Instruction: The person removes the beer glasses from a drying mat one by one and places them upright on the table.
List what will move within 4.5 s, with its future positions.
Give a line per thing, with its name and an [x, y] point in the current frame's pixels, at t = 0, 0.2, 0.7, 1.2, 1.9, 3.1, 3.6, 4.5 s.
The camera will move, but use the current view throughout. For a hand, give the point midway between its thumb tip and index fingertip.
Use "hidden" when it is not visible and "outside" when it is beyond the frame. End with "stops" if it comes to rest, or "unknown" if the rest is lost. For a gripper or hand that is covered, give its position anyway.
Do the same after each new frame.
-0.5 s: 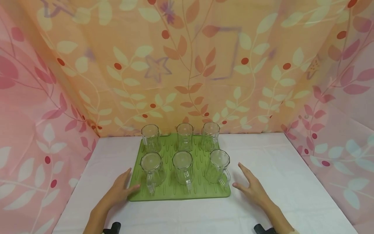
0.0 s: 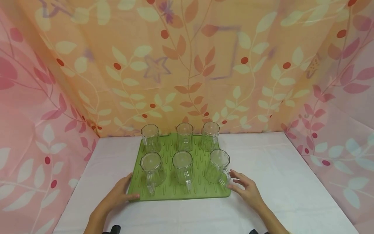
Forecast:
clear glass beer mug: [218, 166] [218, 166] [218, 167] [217, 166] [218, 166] [217, 163] [222, 154] [217, 142]
right hand: [229, 179] [227, 180] [226, 182] [224, 182] [225, 180] [230, 175] [234, 167] [231, 156]

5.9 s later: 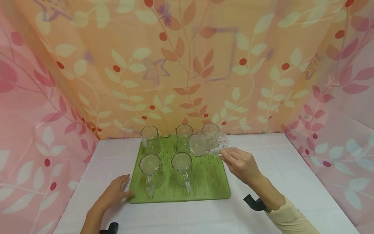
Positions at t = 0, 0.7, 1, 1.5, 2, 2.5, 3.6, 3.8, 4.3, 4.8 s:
clear glass beer mug: [208, 144] [204, 145] [202, 145] [199, 145] [196, 145] [194, 145] [195, 142] [196, 139] [193, 137] [190, 140]
left hand: [130, 185] [137, 143] [154, 134] [178, 132] [191, 135] [190, 145] [193, 137] [191, 136] [187, 136] [185, 140]
right hand: [220, 156] [214, 156] [212, 156] [210, 156] [206, 156] [204, 157] [203, 155] [206, 152] [210, 145] [213, 143]

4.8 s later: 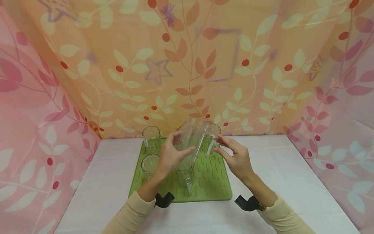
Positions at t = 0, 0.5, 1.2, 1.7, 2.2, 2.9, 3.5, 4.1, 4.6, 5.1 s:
clear glass beer mug: [192, 140] [192, 140] [193, 140] [193, 139] [195, 139] [204, 134] [219, 124] [235, 118] [239, 119] [238, 125]
left hand: [187, 140] [187, 144] [188, 147] [189, 147] [189, 145] [188, 146] [171, 151] [135, 161] [126, 172] [130, 182]
right hand: [216, 144] [213, 145] [210, 146] [211, 146] [212, 142] [222, 135] [235, 128] [249, 125] [252, 127] [250, 132]

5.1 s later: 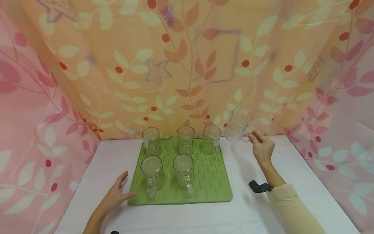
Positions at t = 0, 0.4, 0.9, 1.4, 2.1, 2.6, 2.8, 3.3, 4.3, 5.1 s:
clear glass beer mug: [238, 125] [237, 129] [235, 132] stops
left hand: [130, 184] [132, 189] [134, 192] stops
right hand: [250, 133] [248, 135] [245, 138] [243, 141] [240, 141] [247, 145] [247, 148] [227, 159] [187, 187] [185, 190]

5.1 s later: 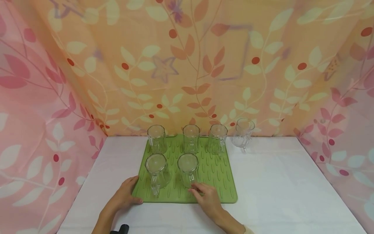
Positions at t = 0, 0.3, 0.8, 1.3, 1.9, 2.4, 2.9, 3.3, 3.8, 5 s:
clear glass beer mug: [188, 170] [189, 170] [192, 169] [193, 168] [195, 167] [197, 166] [199, 165] [205, 160] [209, 154] [212, 150]
right hand: [188, 190] [190, 189] [199, 185] [204, 179] [208, 177] [209, 176] [212, 174] [218, 167] [222, 163] [226, 159]

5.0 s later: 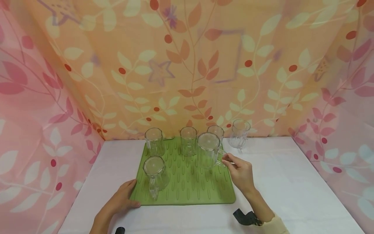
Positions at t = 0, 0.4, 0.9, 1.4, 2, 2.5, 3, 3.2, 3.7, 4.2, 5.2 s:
clear glass beer mug: [209, 151] [208, 151] [208, 148] [209, 145] [208, 143] [207, 141] [204, 143] [203, 144] [199, 147] [196, 150] [193, 153]
left hand: [137, 194] [136, 194] [135, 195] [136, 192] [132, 169] [138, 156] [158, 149] [164, 145] [176, 142] [184, 141] [187, 144]
right hand: [222, 159] [222, 159] [223, 157] [224, 155] [223, 153] [222, 152] [219, 153] [218, 153] [215, 157] [213, 159] [210, 160]

